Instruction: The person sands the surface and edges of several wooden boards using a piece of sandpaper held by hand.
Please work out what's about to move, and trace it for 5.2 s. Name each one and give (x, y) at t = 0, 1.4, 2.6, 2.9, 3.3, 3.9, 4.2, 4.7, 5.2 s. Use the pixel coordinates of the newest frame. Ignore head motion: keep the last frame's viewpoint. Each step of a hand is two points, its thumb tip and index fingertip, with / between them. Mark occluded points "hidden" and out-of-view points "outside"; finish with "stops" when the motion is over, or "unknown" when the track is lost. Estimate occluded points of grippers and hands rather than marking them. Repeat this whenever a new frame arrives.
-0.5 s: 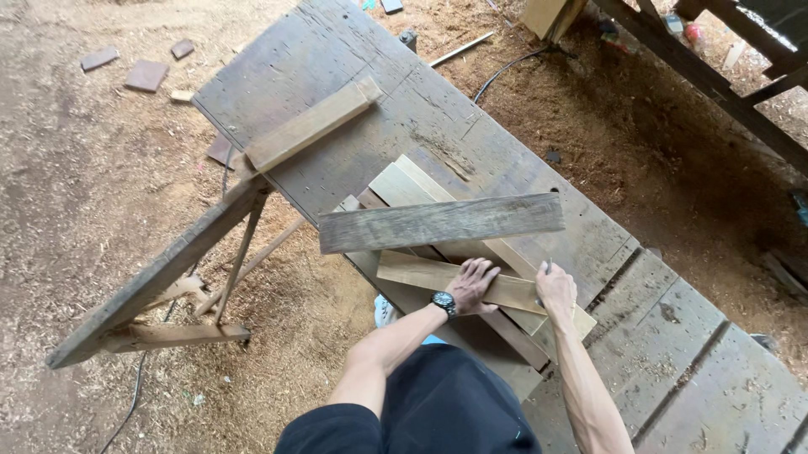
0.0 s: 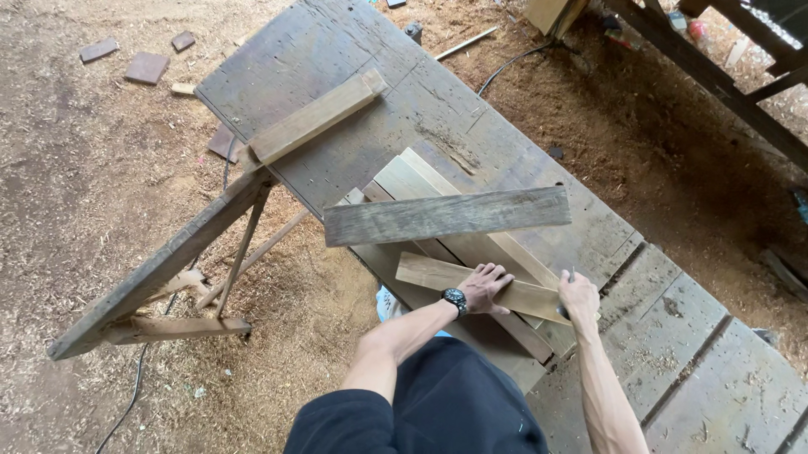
short light-brown wooden board: (482, 288) (481, 298) (494, 300) (492, 308) stops
dark folded sandpaper: (568, 290) (572, 369) (562, 310) (563, 312) (555, 312) (549, 320) (548, 312) (550, 322) (547, 307)
left hand: (506, 313)/(512, 275) (510, 285)/(508, 272) (511, 329)/(528, 286) (512, 333)/(507, 299) (511, 337)/(510, 301) (512, 337)/(511, 300) (512, 337)/(510, 303) stops
right hand: (564, 268)/(566, 280) (597, 357)/(584, 355) (558, 302)/(565, 311) (550, 299)/(554, 308) (549, 290)/(549, 303) (544, 300)/(545, 310) (547, 296)/(545, 307) (544, 302)/(545, 316) (544, 293)/(544, 305)

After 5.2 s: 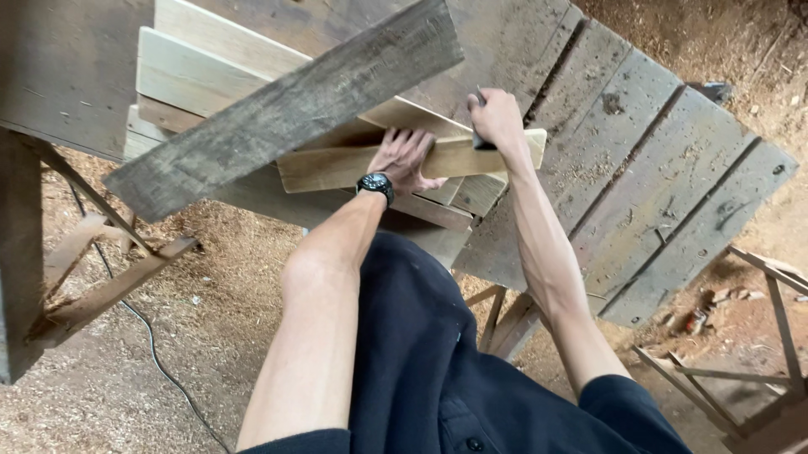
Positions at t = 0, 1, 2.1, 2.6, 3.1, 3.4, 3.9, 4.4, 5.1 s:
dark folded sandpaper: (481, 120) (479, 151) (471, 138) (470, 122) (476, 132) (477, 117) (480, 135) (478, 123) (482, 124)
right hand: (473, 103)/(476, 117) (471, 122)/(473, 137) (465, 120)/(467, 139) (463, 105)/(466, 121) (470, 112)/(473, 131) (473, 93)/(474, 114) (472, 117)/(479, 137) (467, 101)/(471, 119) (468, 98)/(472, 116)

